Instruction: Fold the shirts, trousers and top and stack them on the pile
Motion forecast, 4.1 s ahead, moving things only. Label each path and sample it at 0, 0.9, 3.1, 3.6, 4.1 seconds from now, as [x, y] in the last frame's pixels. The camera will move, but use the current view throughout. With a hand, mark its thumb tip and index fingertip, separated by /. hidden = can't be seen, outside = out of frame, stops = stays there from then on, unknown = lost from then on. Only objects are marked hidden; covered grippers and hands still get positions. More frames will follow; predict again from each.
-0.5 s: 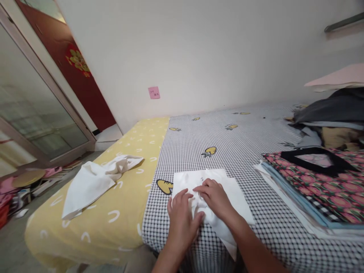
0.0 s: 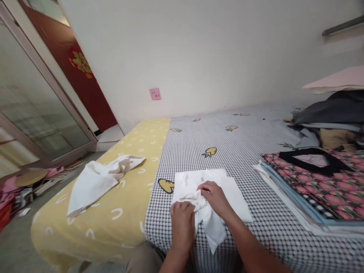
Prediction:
left hand: [191, 212]/[198, 212] outside unknown
right hand: [202, 191]/[198, 192] [231, 248]/[226, 234] [202, 199]/[200, 187] [200, 198]/[199, 186] [252, 205]/[247, 200]

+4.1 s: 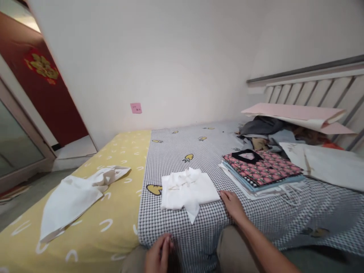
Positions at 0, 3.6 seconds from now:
white blouse with bow: [188, 190] [260, 163]
right hand: [221, 192]/[218, 191] [250, 159]/[249, 151]

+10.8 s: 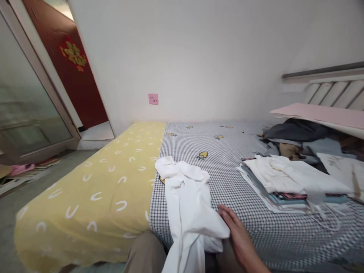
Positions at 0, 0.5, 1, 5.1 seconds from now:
white short-sleeved top: hidden [189, 214] [196, 211] [180, 185]
right hand: [222, 211]/[218, 207] [215, 243]/[210, 243] [228, 256]/[227, 242] unknown

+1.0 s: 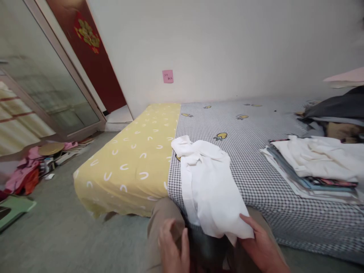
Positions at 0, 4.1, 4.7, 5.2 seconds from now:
white short-sleeved top: [209, 186] [194, 163] stops
left hand: [182, 230]/[175, 224] [145, 179]/[144, 173] [172, 161]/[169, 154] [169, 158]/[164, 152]

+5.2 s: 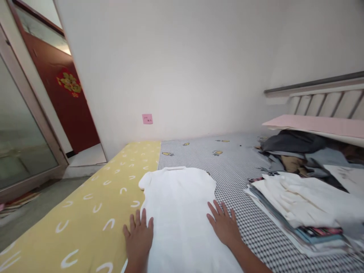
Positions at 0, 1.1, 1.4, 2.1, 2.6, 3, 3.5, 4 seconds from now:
white short-sleeved top: [181, 216] [181, 216] [181, 216] [181, 216] [181, 216] [181, 216] [181, 216] [176, 226]
left hand: [150, 220]/[143, 210] [156, 229]/[159, 211] [173, 208]/[168, 199] [165, 201]/[161, 192] [152, 238]/[147, 223] [145, 254]/[141, 236] [144, 269]/[137, 250] outside/[215, 269]
right hand: [209, 215]/[209, 203] [190, 244]/[183, 228] [193, 244]/[185, 228] [191, 240]/[185, 223] [207, 244]/[203, 226] [239, 272]/[232, 246] outside/[246, 250] [255, 272]/[251, 270]

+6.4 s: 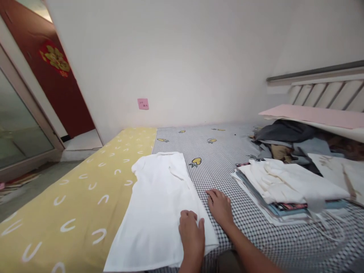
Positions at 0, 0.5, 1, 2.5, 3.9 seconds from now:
left hand: [196, 218]/[196, 218] [166, 226]/[160, 238] [178, 227]/[183, 210] unknown
right hand: [211, 197]/[206, 191] [209, 197]/[206, 192] [210, 197]/[206, 192] [175, 217]/[174, 199] [176, 211]/[175, 198]

